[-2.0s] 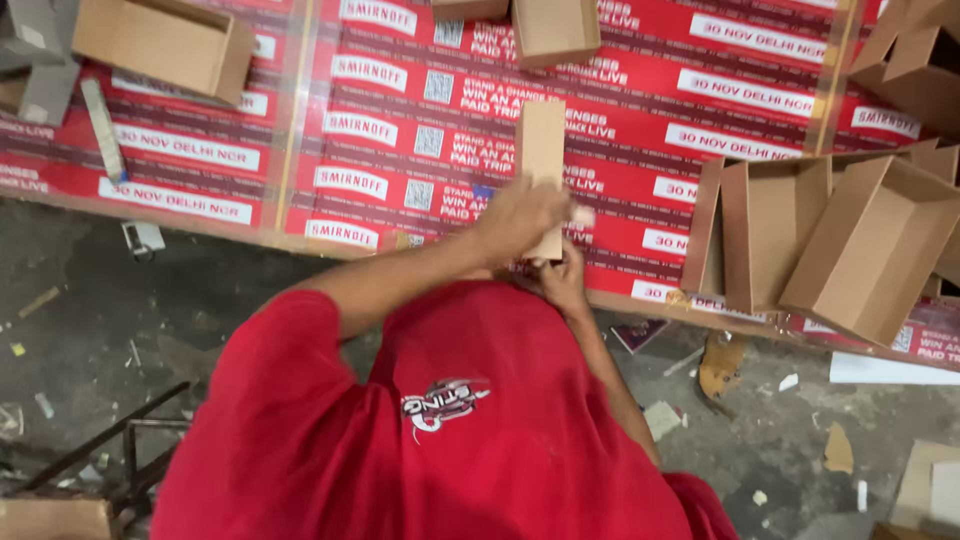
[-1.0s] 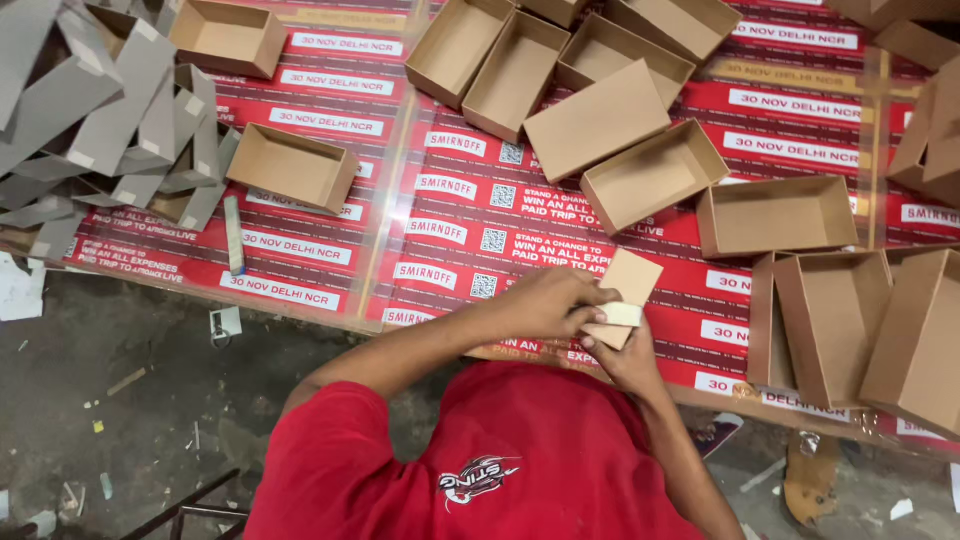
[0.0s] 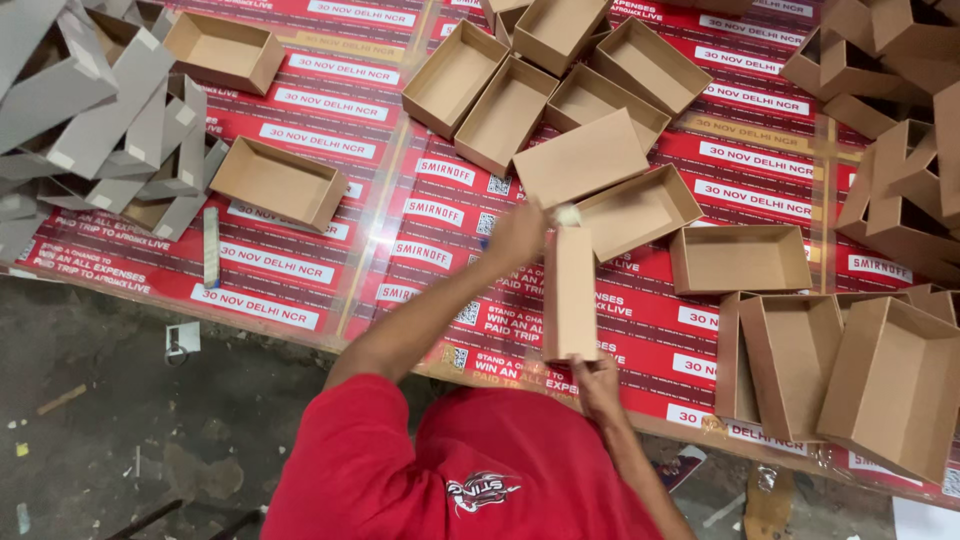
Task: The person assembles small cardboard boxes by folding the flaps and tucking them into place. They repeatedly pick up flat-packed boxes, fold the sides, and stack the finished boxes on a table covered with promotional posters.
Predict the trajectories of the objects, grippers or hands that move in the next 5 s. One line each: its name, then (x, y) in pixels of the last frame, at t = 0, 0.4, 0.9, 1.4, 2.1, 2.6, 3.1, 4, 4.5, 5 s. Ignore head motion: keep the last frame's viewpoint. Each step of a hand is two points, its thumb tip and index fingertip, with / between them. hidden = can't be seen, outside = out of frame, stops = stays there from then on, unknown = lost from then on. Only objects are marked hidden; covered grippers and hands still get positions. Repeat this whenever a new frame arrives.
white hand tool with blue handle: (555, 218) (519, 231) (538, 236) (539, 335) (587, 347) (526, 243) (524, 342) (769, 308) (780, 320) (546, 308)
open brown cardboard box: (570, 291) (555, 292) (541, 295) (541, 286) (547, 287) (557, 287) (654, 312) (778, 329) (787, 340) (835, 339)
open brown cardboard box: (636, 212) (636, 212) (636, 212) (636, 212) (636, 212) (636, 212) (636, 212) (636, 212) (636, 212) (720, 232)
open brown cardboard box: (893, 387) (893, 387) (893, 387) (893, 387) (893, 387) (893, 387) (893, 387) (877, 375) (887, 373) (924, 368)
left hand: (549, 231)/(543, 228) (522, 238)/(526, 226) (527, 240)/(544, 233) (526, 349)/(539, 334) (575, 360)/(584, 342) (534, 249)/(529, 249) (526, 329)/(533, 329) (789, 318)/(760, 326) (792, 338)/(773, 332) (567, 302)/(561, 314)
right hand: (576, 359)/(570, 353) (612, 334)/(648, 320) (545, 366)/(588, 296) (541, 352)/(599, 309) (565, 342)/(622, 306) (552, 348)/(610, 301) (739, 410)/(684, 366) (864, 455)/(859, 432) (892, 460)/(895, 432) (649, 248)/(642, 270)

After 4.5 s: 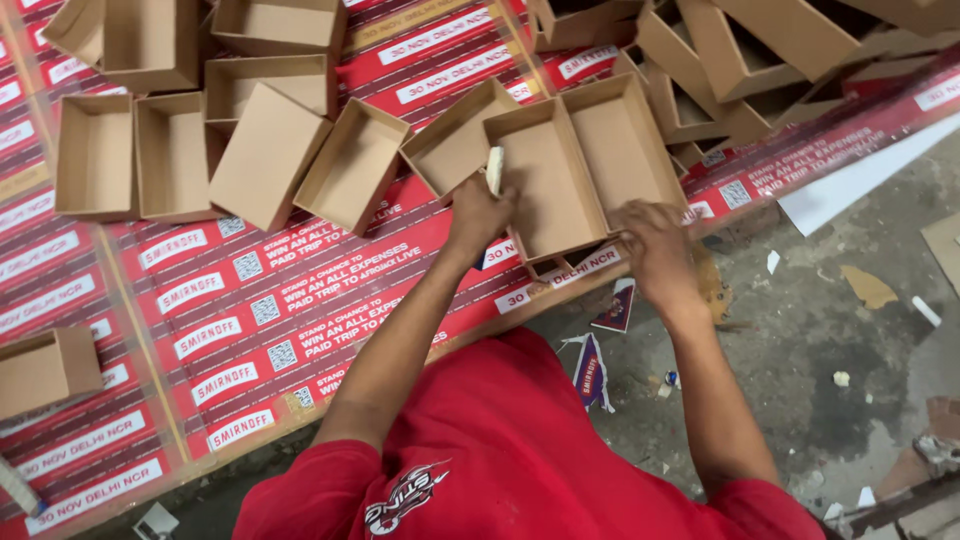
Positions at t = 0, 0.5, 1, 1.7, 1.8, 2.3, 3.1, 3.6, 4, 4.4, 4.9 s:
white hand tool with blue handle: (494, 183) (335, 314) (293, 358) hidden hidden hidden (263, 367) (243, 278) (347, 344) (214, 288) (319, 359)
open brown cardboard box: (546, 180) (570, 151) stops
open brown cardboard box: (353, 165) (372, 160) (352, 242) (335, 270) (314, 270) (287, 285) (342, 270) (313, 308) (321, 298) (323, 298) (349, 312)
open brown cardboard box: (624, 150) (646, 121) stops
left hand: (511, 191)/(500, 195) (348, 295)/(351, 308) (298, 363)/(295, 355) (400, 333)/(402, 317) (388, 319)/(386, 312) (381, 312)/(381, 300) (267, 377)/(272, 366) (237, 297)/(233, 267) (335, 364)/(334, 333) (202, 294)/(202, 281) (308, 372)/(305, 343)
right hand: (628, 238)/(615, 213) (382, 195)/(401, 213) (385, 255)/(361, 213) (302, 259)/(281, 214) (289, 255)/(269, 221) (270, 270)/(245, 222) (347, 319)/(352, 289) (346, 338)/(336, 306) (378, 335)/(367, 319) (363, 336)/(354, 308) (361, 341)/(361, 320)

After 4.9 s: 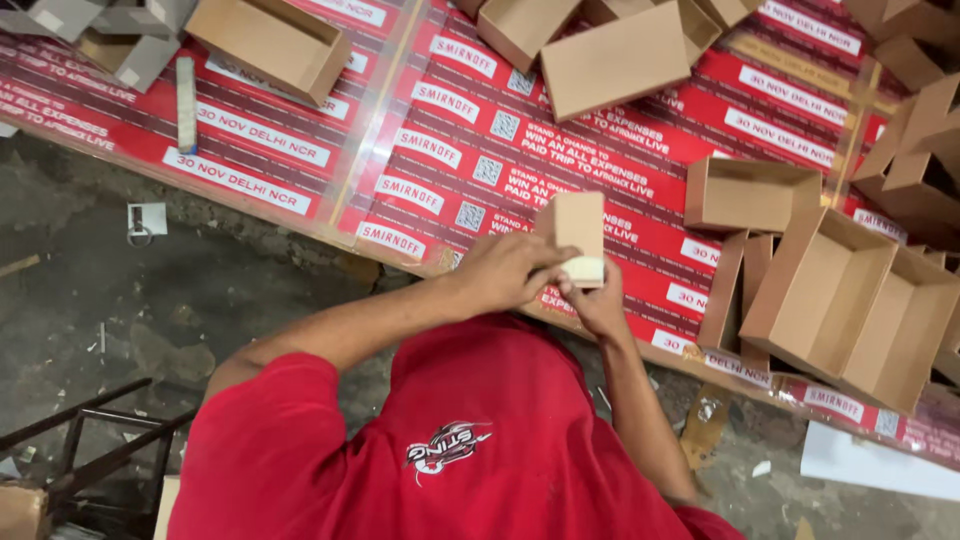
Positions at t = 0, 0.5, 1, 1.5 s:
white hand tool with blue handle: (573, 270) (586, 233) (605, 181) (624, 155)
open brown cardboard box: (571, 240) (580, 194) (595, 205) (599, 202)
left hand: (553, 270)/(572, 248) (562, 233)/(582, 221) (588, 184)/(597, 180) (619, 164)/(629, 151)

